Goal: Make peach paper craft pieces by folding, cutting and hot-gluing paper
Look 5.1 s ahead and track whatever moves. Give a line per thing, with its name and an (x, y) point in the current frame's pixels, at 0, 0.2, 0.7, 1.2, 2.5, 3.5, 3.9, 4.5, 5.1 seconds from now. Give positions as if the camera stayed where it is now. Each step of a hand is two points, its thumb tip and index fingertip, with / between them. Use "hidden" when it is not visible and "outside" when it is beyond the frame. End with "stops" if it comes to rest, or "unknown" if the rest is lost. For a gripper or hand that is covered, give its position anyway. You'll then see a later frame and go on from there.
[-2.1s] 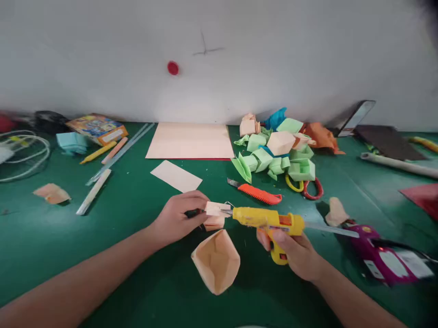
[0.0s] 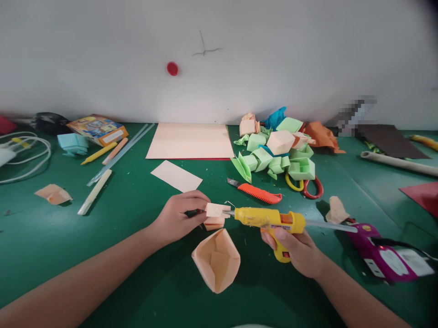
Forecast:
yellow hot glue gun: (272, 223) (274, 220) (273, 225) (273, 221) (273, 220) (276, 218) (276, 220) (277, 218) (281, 217)
right hand: (273, 228)/(274, 249) (277, 225)/(274, 247) (273, 231)/(258, 241) (275, 228)/(261, 242) (273, 224)/(265, 243) (276, 223)/(271, 242) (277, 226)/(278, 246) (278, 224)/(281, 244) (281, 224)/(279, 243)

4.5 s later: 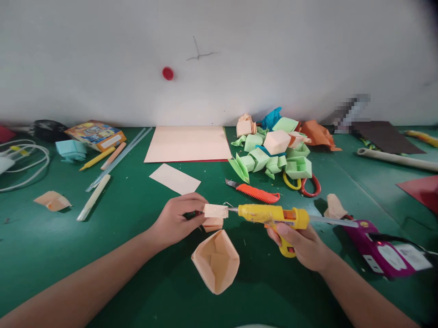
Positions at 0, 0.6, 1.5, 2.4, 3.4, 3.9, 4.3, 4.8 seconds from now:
yellow hot glue gun: (275, 218) (278, 217) (281, 205) (253, 232) (254, 234) (274, 238) (275, 236) (283, 235)
right hand: (275, 223)/(279, 244) (279, 224)/(278, 243) (275, 213)/(264, 216) (270, 242)/(255, 226) (272, 243)/(259, 228) (293, 243)/(273, 229) (293, 237)/(274, 226) (257, 236)/(246, 210)

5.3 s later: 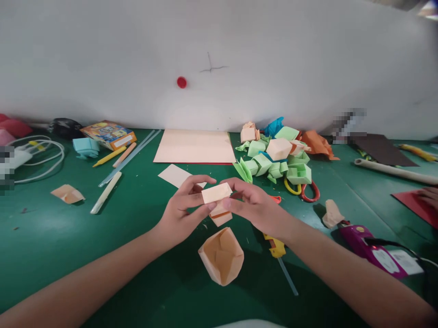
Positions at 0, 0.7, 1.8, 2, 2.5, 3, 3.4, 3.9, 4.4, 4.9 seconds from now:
small folded peach paper block: (218, 202) (258, 206) (245, 208) (244, 210) (240, 210) (240, 215) (240, 218) (239, 213) (238, 203) (239, 203)
open peach paper cup: (222, 256) (226, 257) (220, 238) (218, 239) (217, 241) (228, 239) (226, 240) (229, 241) (234, 229) (231, 224)
left hand: (215, 202)/(221, 210) (219, 257)/(232, 215) (222, 257)/(227, 211) (221, 256)/(227, 212) (224, 252)/(228, 217) (224, 254)/(229, 212) (219, 253)/(231, 208) (218, 249)/(225, 194) (230, 247)/(232, 228) (205, 229)/(220, 232)
right hand: (220, 200)/(215, 197) (263, 193)/(260, 199) (234, 228)/(234, 238) (230, 232)/(229, 245) (224, 229)/(222, 234) (251, 237)/(235, 216) (248, 230)/(238, 198) (250, 221)/(242, 207) (251, 212)/(244, 212) (252, 211)/(247, 208)

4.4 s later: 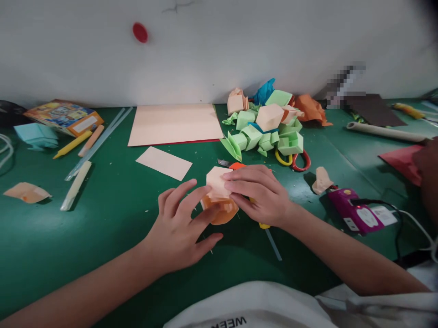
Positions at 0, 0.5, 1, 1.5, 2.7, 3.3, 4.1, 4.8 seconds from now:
small folded peach paper block: (220, 183) (222, 183) (224, 185) (223, 184) (233, 175) (243, 172) (236, 174) (230, 183)
open peach paper cup: (220, 209) (218, 204) (220, 206) (223, 204) (233, 196) (239, 192) (228, 200) (228, 202)
left hand: (217, 228)/(217, 209) (189, 213)/(207, 213) (199, 210)/(215, 205) (203, 204)/(210, 205) (213, 207)/(230, 197) (211, 204)/(218, 203) (222, 212)/(215, 181) (217, 219)/(215, 201)
right hand: (235, 191)/(225, 192) (236, 190)/(229, 188) (238, 192)/(232, 192) (238, 190)/(231, 188) (246, 181)/(241, 168) (254, 176)/(253, 162) (246, 178)/(248, 158) (242, 188)/(237, 174)

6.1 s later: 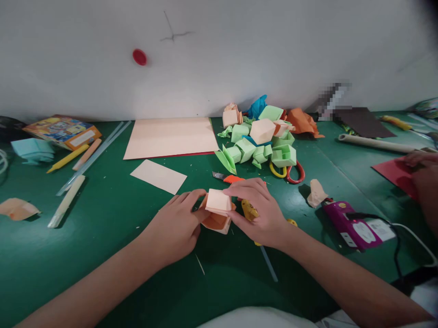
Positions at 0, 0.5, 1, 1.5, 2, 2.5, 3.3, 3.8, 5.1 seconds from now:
small folded peach paper block: (219, 202) (220, 201) (222, 199) (224, 198) (223, 203) (223, 205) (219, 206) (208, 217) (212, 229)
open peach paper cup: (217, 220) (216, 220) (216, 220) (217, 222) (217, 223) (217, 226) (216, 226) (212, 236) (212, 224)
left hand: (194, 221)/(209, 215) (196, 221)/(208, 213) (195, 222)/(206, 215) (204, 227)/(206, 216) (209, 233)/(200, 217) (212, 239)/(205, 214) (210, 240)/(203, 206) (205, 227)/(205, 204) (201, 239)/(209, 206)
right hand: (230, 208)/(224, 195) (232, 206)/(225, 193) (234, 205)/(229, 191) (238, 205)/(231, 192) (237, 209)/(232, 197) (238, 210)/(230, 206) (237, 212)/(225, 212) (228, 229)/(212, 233) (228, 239)/(217, 207)

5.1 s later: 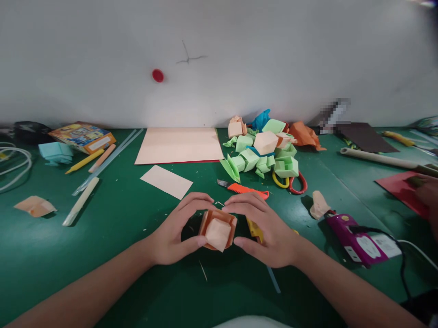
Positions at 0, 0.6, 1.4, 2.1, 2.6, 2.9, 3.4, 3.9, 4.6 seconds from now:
small folded peach paper block: (218, 233) (217, 233) (193, 190) (194, 182) stops
open peach paper cup: (218, 229) (216, 228) (193, 192) (194, 184) stops
rectangular peach paper strip: (166, 182) (171, 183) (144, 218) (214, 245) (214, 230) (208, 235) (221, 230) (227, 225) (229, 227)
left hand: (209, 241)/(215, 211) (180, 194)/(174, 175) (148, 221)/(150, 203) (208, 274)/(222, 243) (194, 248)/(208, 241) (198, 240)/(203, 223) (210, 242)/(217, 232) (214, 244)/(225, 240) (215, 255)/(228, 239)
right hand: (233, 243)/(224, 212) (230, 272)/(221, 202) (200, 207)/(187, 168) (224, 238)/(211, 231) (226, 235)/(224, 241) (224, 249)/(227, 246) (234, 229)/(235, 236) (239, 220)/(243, 227) (240, 218)/(243, 221)

